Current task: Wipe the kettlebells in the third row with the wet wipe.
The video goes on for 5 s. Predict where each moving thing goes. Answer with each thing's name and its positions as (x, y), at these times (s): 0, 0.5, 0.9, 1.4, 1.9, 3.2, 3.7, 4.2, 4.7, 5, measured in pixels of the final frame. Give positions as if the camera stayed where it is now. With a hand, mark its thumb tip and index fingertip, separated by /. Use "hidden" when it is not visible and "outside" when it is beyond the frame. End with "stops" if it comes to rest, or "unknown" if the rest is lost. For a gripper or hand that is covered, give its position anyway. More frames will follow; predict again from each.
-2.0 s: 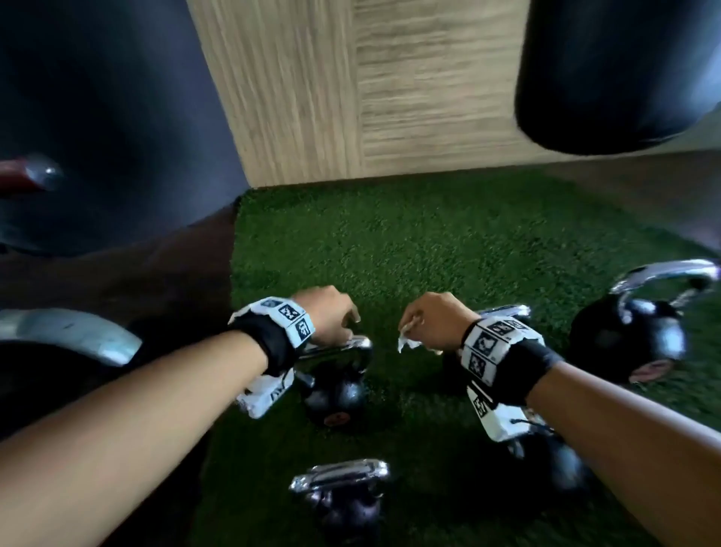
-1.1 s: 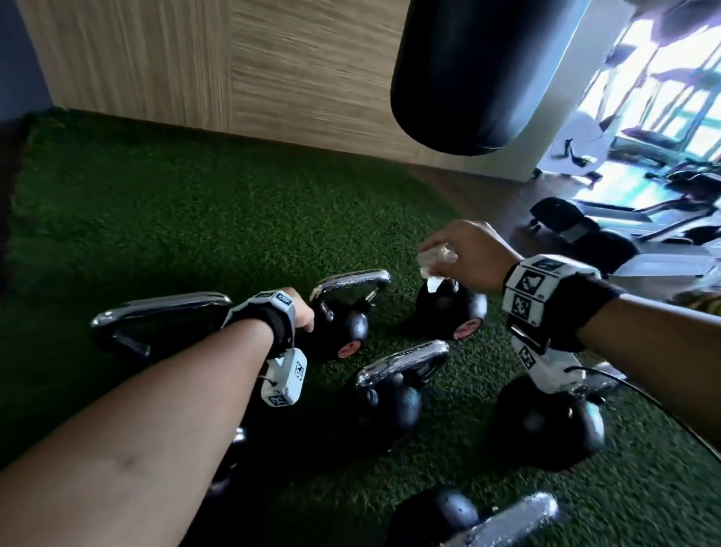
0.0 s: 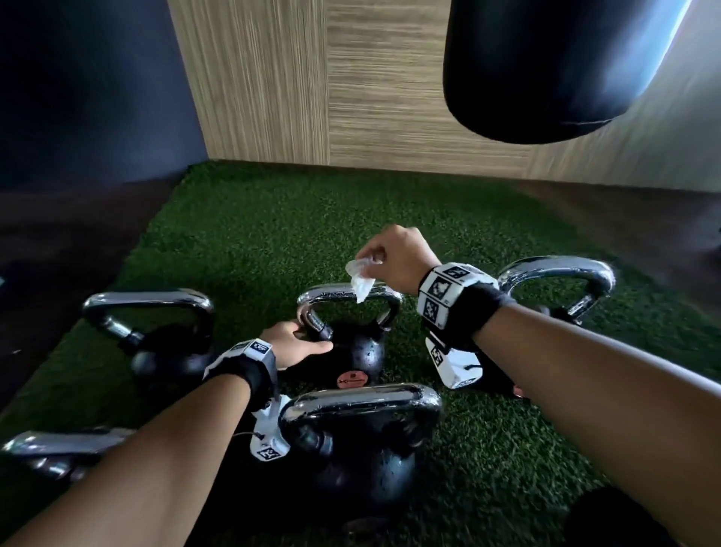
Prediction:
white wet wipe: (362, 277) (363, 291) (381, 289) (407, 301) (399, 327) (358, 291) (332, 289) (294, 309) (308, 339) (310, 334)
left hand: (335, 345)/(309, 333) (347, 354)/(321, 332) (346, 353)/(319, 330) (346, 353)/(314, 328) (332, 370)/(318, 333) (359, 285)/(359, 284) (325, 288)/(333, 282) (291, 308)/(293, 294) (305, 339)/(302, 331) (311, 327)/(311, 327)
right hand: (356, 267)/(358, 261) (360, 287)/(354, 280) (390, 279)/(380, 280) (401, 294)/(401, 297) (410, 309)/(403, 316) (395, 342)/(394, 323) (368, 336)/(384, 333) (367, 336)/(383, 334) (366, 339)/(380, 303) (395, 353)/(392, 336)

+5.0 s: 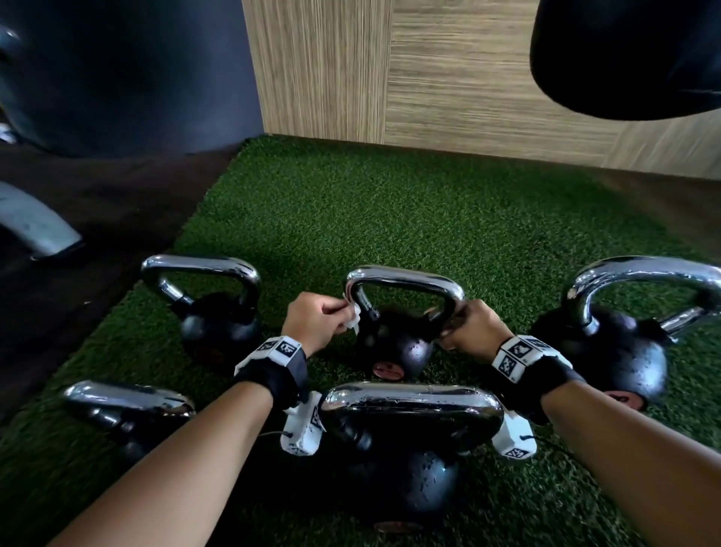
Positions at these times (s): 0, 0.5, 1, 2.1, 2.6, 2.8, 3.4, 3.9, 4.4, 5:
white wet wipe: (354, 317) (388, 295) hidden (396, 288) (383, 339) (380, 358) (371, 240) (414, 234) (421, 299) (419, 255)
left hand: (355, 310)/(355, 309) (390, 281)/(391, 287) (392, 266)/(396, 272) (391, 290)/(391, 281) (386, 344)/(385, 329) (388, 359)/(383, 346) (365, 230)/(362, 227) (383, 247)/(386, 245) (424, 382)/(420, 321) (414, 372)/(414, 344)
right hand: (442, 348)/(441, 329) (434, 366)/(420, 361) (403, 336)/(404, 327) (407, 335)/(406, 324) (404, 336)/(406, 323) (404, 337)/(407, 323) (396, 245)/(387, 218) (409, 239)/(412, 228) (425, 299)/(425, 301) (422, 259)/(415, 251)

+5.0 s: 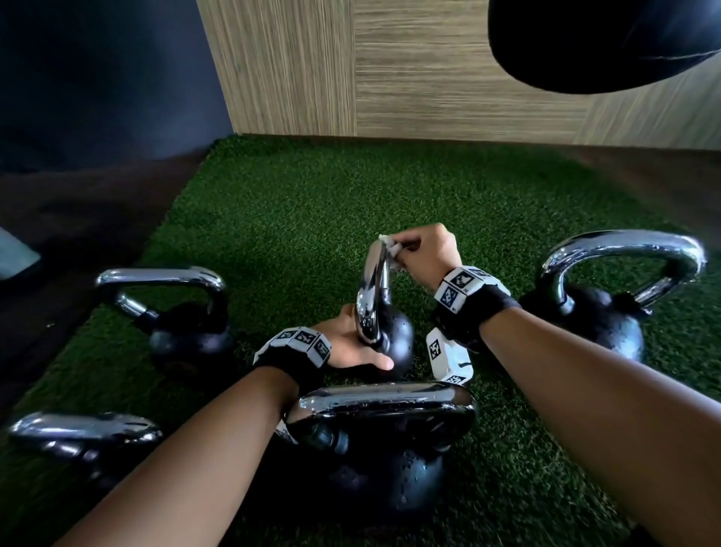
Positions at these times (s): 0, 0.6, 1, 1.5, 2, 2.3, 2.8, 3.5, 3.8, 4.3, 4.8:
white wet wipe: (391, 247) (346, 267) (343, 290) (348, 311) (346, 304) (358, 289) (376, 285) (390, 278) (391, 292) (395, 283) (412, 300)
small black kettlebell with chrome handle: (379, 318) (367, 319) (362, 315) (358, 319) (359, 321) (365, 318) (375, 319) (382, 321) (384, 324) (379, 323) (371, 323)
left hand: (393, 368)/(393, 339) (382, 349)/(375, 330) (379, 347)/(377, 295) (370, 353)/(372, 336) (374, 363)/(379, 318) (376, 361)/(372, 341) (375, 368)/(374, 347) (384, 370)/(388, 346) (371, 372)/(376, 346) (379, 336)/(357, 302) (332, 278)/(366, 259)
right hand: (394, 251)/(386, 243) (356, 275)/(351, 268) (353, 298)/(352, 288) (349, 314)/(340, 306) (352, 314)/(347, 315) (357, 300)/(353, 294) (374, 292)/(380, 280) (399, 272)/(395, 272) (398, 289)/(394, 290) (401, 264)/(380, 259) (417, 280)/(421, 280)

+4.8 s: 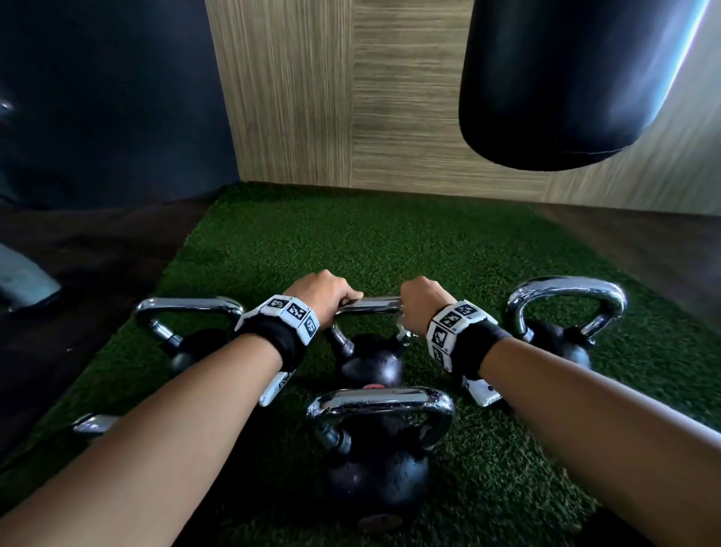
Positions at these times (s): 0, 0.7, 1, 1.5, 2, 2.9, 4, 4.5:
white wet wipe: (402, 329) (396, 375) (389, 398) (404, 396) (456, 411) (436, 372) (382, 395) (308, 412)
small black kettlebell with chrome handle: (371, 344) (372, 362) stops
left hand: (338, 309)/(366, 295) (324, 487)/(337, 417) (364, 493)/(346, 443) (368, 488)/(353, 445) (369, 489)/(358, 450) (308, 372)/(317, 358) (379, 400)/(384, 378) (305, 410)/(311, 387)
right hand: (407, 312)/(409, 313) (408, 365)/(379, 366) (381, 402)/(377, 393) (410, 387)/(405, 384) (459, 400)/(455, 403) (431, 379)/(427, 363) (401, 466)/(412, 438) (403, 459)/(414, 442)

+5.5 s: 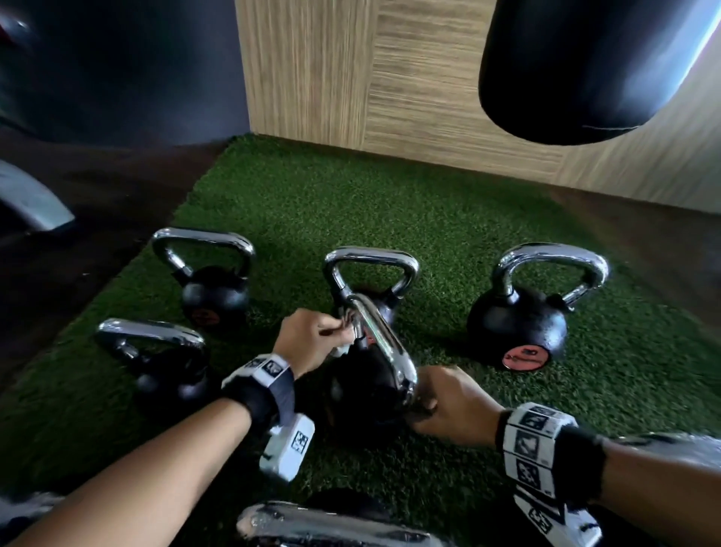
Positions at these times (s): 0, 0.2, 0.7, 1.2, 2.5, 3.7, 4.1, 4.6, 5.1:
white wet wipe: (346, 335) (359, 335) (365, 307) (367, 312) (342, 403) (391, 336) (392, 316) (391, 295) (379, 349)
black kettlebell with chrome handle: (370, 370) (368, 371) (370, 370) (369, 369) (376, 374) (382, 369) (380, 365) (378, 357) (374, 355)
left hand: (354, 334)/(346, 333) (364, 323)/(360, 333) (369, 299)/(369, 290) (367, 311)/(371, 294) (351, 397)/(359, 384) (382, 436)/(380, 334) (379, 433)/(369, 335) (376, 419)/(382, 338) (372, 410)/(390, 348)
right hand: (411, 416)/(416, 408) (388, 406)/(391, 415) (366, 374)/(369, 355) (369, 374)/(367, 355) (366, 367)/(374, 343) (380, 337)/(384, 335) (386, 323)/(382, 306) (396, 296)/(388, 283) (379, 359)/(385, 342)

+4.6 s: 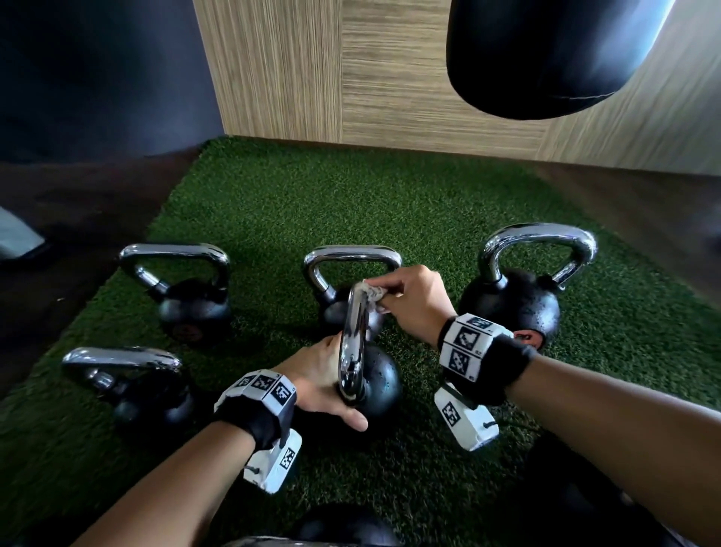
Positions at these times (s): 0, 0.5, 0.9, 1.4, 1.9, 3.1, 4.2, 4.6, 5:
white wet wipe: (373, 293) (363, 352) (363, 387) (331, 383) (351, 362) (377, 306) (377, 326) (406, 345) (411, 357)
black kettlebell with chrome handle: (363, 361) (359, 359) (358, 363) (359, 373) (358, 370) (361, 369) (354, 377) (360, 385) (354, 387)
left hand: (369, 423)/(370, 337) (364, 415)/(379, 347) (359, 425)/(366, 348) (356, 439)/(358, 349) (360, 436)/(372, 365) (357, 439)/(358, 341) (362, 409)/(363, 357) (312, 390)/(328, 345) (307, 370)/(332, 316)
right hand: (377, 293)/(369, 281) (363, 363)/(369, 344) (364, 394)/(362, 377) (362, 388)/(347, 386) (358, 371)/(337, 354) (378, 307)/(398, 309) (378, 326)/(350, 292) (417, 336)/(402, 332) (419, 353)/(407, 340)

